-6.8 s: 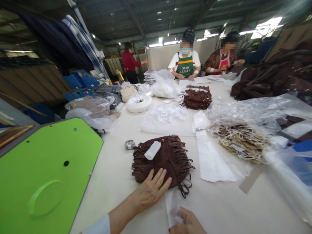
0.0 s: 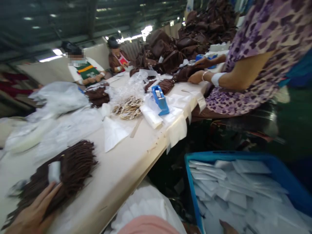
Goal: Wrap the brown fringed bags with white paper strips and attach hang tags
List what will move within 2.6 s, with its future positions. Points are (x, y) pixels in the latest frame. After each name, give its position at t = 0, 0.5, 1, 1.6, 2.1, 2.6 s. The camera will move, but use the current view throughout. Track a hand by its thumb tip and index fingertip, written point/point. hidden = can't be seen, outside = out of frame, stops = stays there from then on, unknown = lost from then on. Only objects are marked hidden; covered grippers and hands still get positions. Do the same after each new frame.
brown fringed bag: (58, 179) (69, 175) (67, 175) (64, 174) (65, 176) (67, 177)
white foam pad: hidden hidden (128, 186) (45, 217) (46, 211) (57, 207)

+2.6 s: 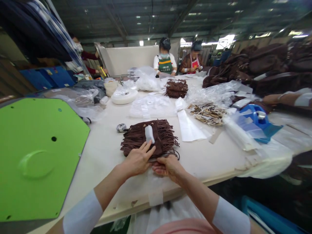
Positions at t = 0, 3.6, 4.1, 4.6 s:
brown fringed bag: (150, 140) (154, 147) stops
white paper strip: (155, 184) (150, 118) (148, 114) (148, 112)
white foam pad: (155, 161) hidden hidden (134, 160)
right hand: (157, 159)/(156, 160) (146, 113)/(148, 115) (145, 113)/(146, 115) (152, 119)/(151, 118)

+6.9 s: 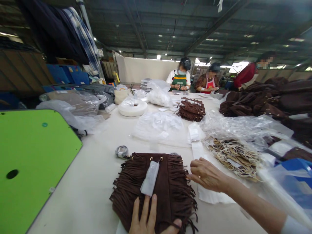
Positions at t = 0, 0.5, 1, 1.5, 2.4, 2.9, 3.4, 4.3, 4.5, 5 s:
white paper strip: hidden hidden hidden hidden hidden (156, 146) (153, 139) (154, 184) (154, 183) (152, 187)
left hand: (172, 228)/(180, 219) (172, 228)/(178, 218) (171, 225)/(177, 217) (161, 221)/(160, 204) (152, 204)/(157, 188) unknown
right hand: (184, 175)/(191, 178) (182, 169)/(191, 172) (184, 165)/(191, 169) (158, 217)/(152, 203) (162, 196)/(153, 198) (152, 140)/(154, 143) (151, 149)/(150, 151) (155, 221)/(147, 217) stops

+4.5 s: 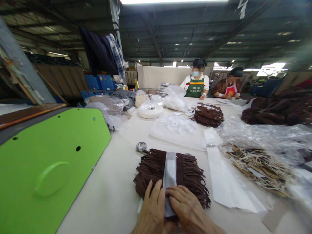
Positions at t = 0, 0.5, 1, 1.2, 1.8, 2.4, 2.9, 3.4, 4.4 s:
white paper strip: (170, 175) (170, 178) (170, 178) (169, 179) (169, 179) (169, 181) (170, 182) (170, 180) (168, 187)
left hand: (172, 215)/(165, 192) (165, 155)/(168, 152) (168, 153)/(167, 152) (161, 158)/(166, 154) (165, 199)/(172, 194) (159, 190)/(166, 182) (159, 192)/(168, 180) (168, 218)/(173, 188) (168, 219)/(175, 187)
right hand: (170, 205)/(165, 205) (172, 203)/(166, 203) (174, 199)/(168, 202) (175, 204)/(168, 203) (175, 210)/(167, 206) (178, 210)/(168, 206) (180, 209)/(171, 205) (178, 210)/(170, 204) (170, 228)/(161, 224)

